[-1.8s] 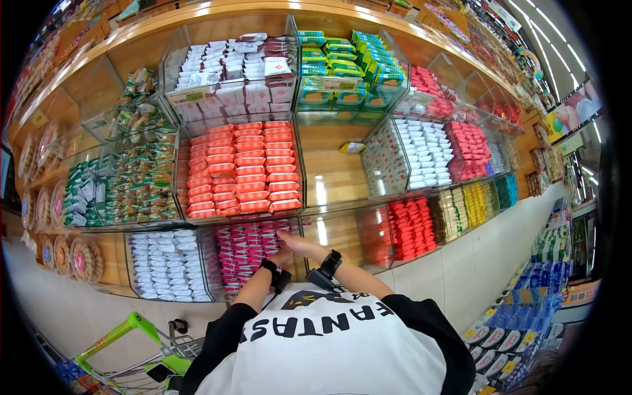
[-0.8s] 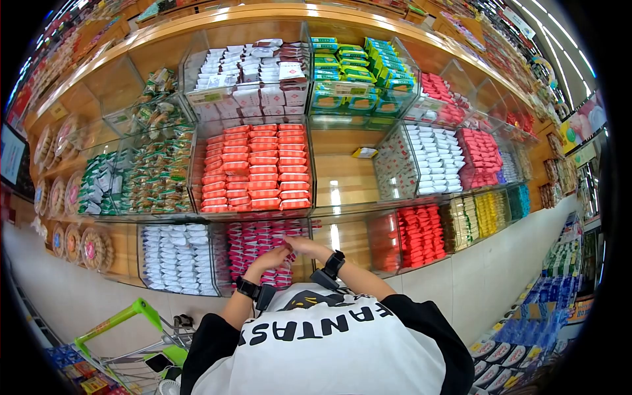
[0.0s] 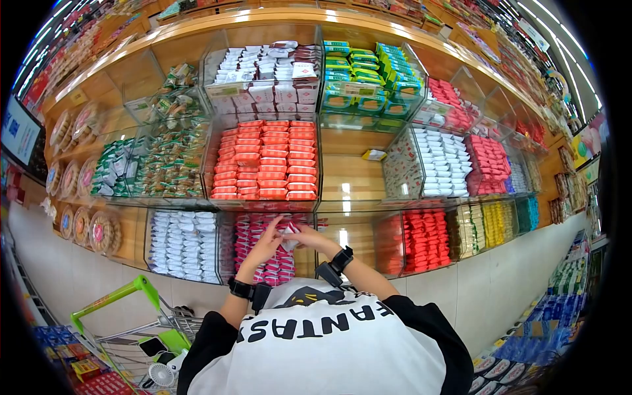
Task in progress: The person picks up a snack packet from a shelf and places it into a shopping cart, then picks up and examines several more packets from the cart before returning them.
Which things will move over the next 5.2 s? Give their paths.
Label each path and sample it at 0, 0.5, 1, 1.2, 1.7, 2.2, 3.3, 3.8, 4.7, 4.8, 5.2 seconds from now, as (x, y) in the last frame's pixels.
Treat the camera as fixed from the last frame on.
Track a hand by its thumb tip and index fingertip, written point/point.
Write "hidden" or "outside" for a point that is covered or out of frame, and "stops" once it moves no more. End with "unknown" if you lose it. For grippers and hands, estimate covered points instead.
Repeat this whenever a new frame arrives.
small stack of pink and white snack packets: (289, 233) (288, 226) (284, 238) (274, 250) (249, 300) (253, 304) outside outside outside outside outside
left hand: (281, 236)/(281, 216) (280, 234)/(274, 213) (270, 246)/(265, 230) (256, 263)/(248, 248) (252, 320)/(238, 309) (250, 330)/(240, 321) outside outside outside outside outside
right hand: (285, 230)/(286, 231) (289, 235)/(291, 216) (285, 244)/(285, 226) (275, 254)/(270, 235) (250, 303)/(243, 293) (253, 310)/(244, 297) outside/(220, 393) outside outside outside outside

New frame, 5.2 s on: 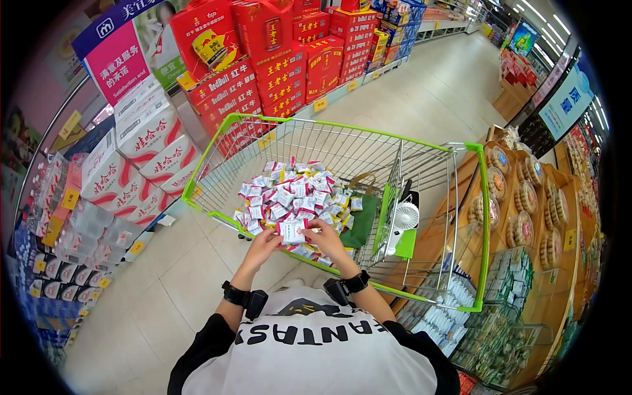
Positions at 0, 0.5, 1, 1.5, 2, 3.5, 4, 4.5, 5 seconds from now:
left hand: (281, 234)/(283, 228) (267, 195)/(270, 188) (263, 225)/(270, 222) (278, 229)/(286, 228) (305, 238)/(312, 240) (370, 333)/(382, 334) (375, 361)/(388, 363) (377, 387)/(386, 388) outside
right hand: (303, 228)/(306, 224) (312, 196)/(318, 179) (317, 217)/(315, 211) (309, 228)/(305, 223) (317, 247)/(320, 239) (370, 343)/(383, 327) (377, 365)/(390, 349) (379, 388)/(394, 375) outside/(405, 390)

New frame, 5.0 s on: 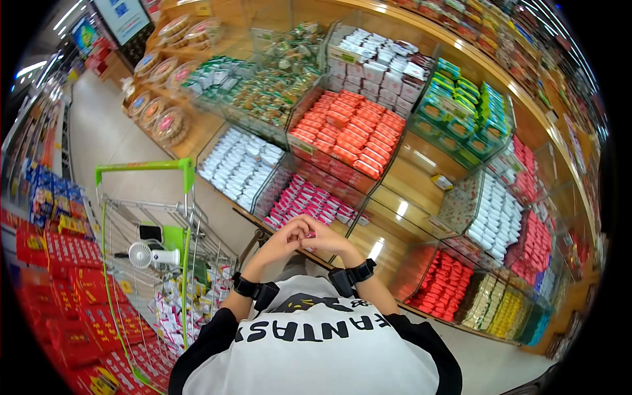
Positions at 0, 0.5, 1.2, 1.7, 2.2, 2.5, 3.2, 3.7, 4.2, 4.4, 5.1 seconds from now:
left hand: (300, 242)/(307, 232) (310, 212)/(318, 209) (316, 208)/(321, 208) (300, 196)/(306, 190) (287, 196)/(292, 188) (281, 200)/(286, 193) (272, 215)/(276, 206) stops
right hand: (302, 241)/(292, 221) (338, 192)/(330, 193) (348, 190)/(339, 198) (358, 201)/(351, 211) (355, 206)/(347, 217) (346, 209)/(345, 214) (342, 222)/(349, 217) (350, 207)/(350, 218) (351, 210)/(346, 222) (352, 210)/(347, 222) (346, 204)/(345, 217)

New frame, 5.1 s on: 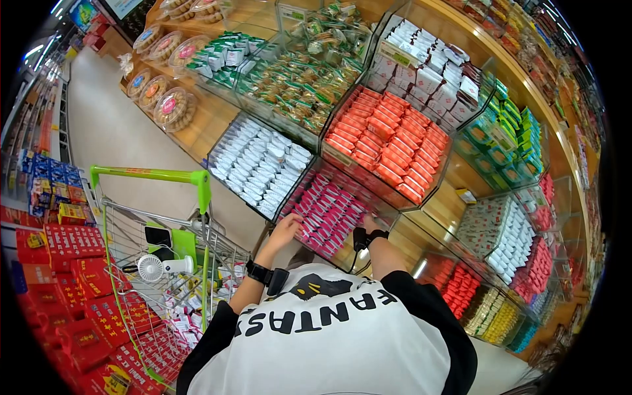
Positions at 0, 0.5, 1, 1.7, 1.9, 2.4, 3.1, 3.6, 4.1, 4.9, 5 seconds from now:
left hand: (297, 222)/(302, 218) (301, 219)/(306, 216) (309, 222)/(315, 219) (324, 221)/(330, 218) (317, 221)/(325, 217) (288, 226)/(294, 221) (273, 232)/(279, 226) (281, 229)/(286, 223) (303, 223)/(310, 216) (322, 252)/(320, 224) (316, 245)/(312, 221)
right hand: (369, 207)/(366, 219) (370, 209)/(362, 218) (371, 211)/(365, 216) (371, 213)/(368, 217) (367, 212)/(367, 215) (364, 212)/(367, 216) (366, 204)/(367, 210) (363, 207)/(358, 208) (361, 204)/(362, 206) (317, 241)/(306, 240) (317, 236)/(306, 230)

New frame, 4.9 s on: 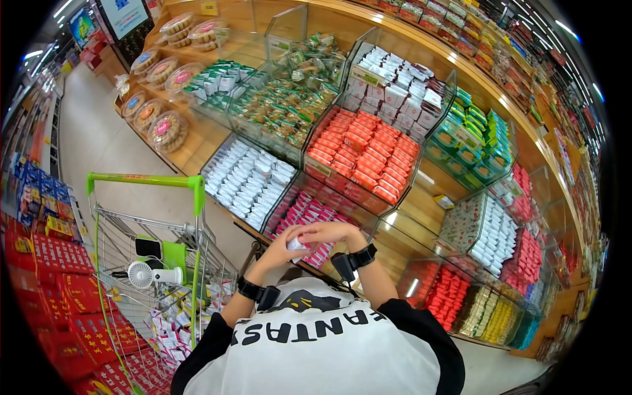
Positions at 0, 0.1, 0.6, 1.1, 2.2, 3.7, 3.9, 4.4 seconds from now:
handful of pink and white snack packets: (296, 244) (291, 241) (305, 267) (301, 308) (231, 332) (166, 369) stops
left hand: (308, 250)/(304, 226) (301, 244)/(297, 224) (302, 266)/(307, 254) (299, 305)/(306, 294) (230, 336)/(238, 316) (169, 369)/(169, 356) (173, 365)/(173, 354) (169, 363)/(168, 351)
right hand: (302, 238)/(292, 239) (302, 232)/(291, 230) (315, 275)/(295, 253) (314, 311)/(296, 300) (238, 316)/(232, 311) (160, 368)/(156, 367) (160, 370)/(157, 370) (158, 364)/(156, 364)

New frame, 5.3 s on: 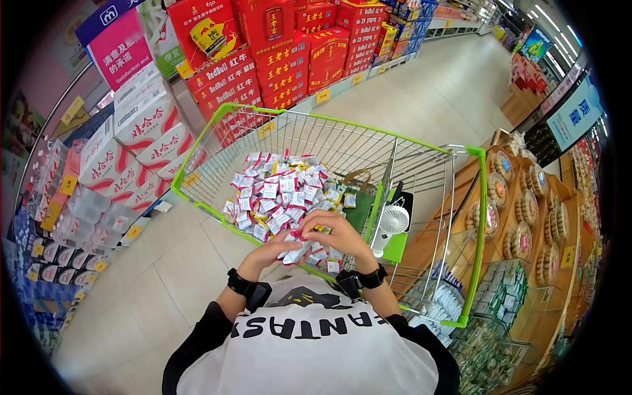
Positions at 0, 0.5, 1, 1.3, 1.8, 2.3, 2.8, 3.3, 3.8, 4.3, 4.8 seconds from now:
handful of pink and white snack packets: (296, 247) (296, 240) (302, 225) (289, 210) hidden hidden hidden hidden hidden hidden hidden
left hand: (300, 242)/(307, 238) (281, 221)/(306, 225) (290, 230)/(291, 221) (277, 215)/(274, 209) (267, 215)/(274, 212) (273, 215)/(280, 214) (305, 218)/(310, 220) (314, 250)/(330, 245) (324, 267)/(343, 262) (341, 305)/(365, 301) (360, 347)/(377, 346)
right hand: (308, 237)/(306, 232) (303, 247)/(299, 221) (304, 224)/(312, 210) (296, 218)/(301, 201) (299, 214)/(302, 203) (303, 221)/(306, 215) (312, 245)/(317, 239) (319, 265)/(322, 258) (333, 282)/(335, 274) (353, 320)/(357, 314) (357, 363)/(361, 356)

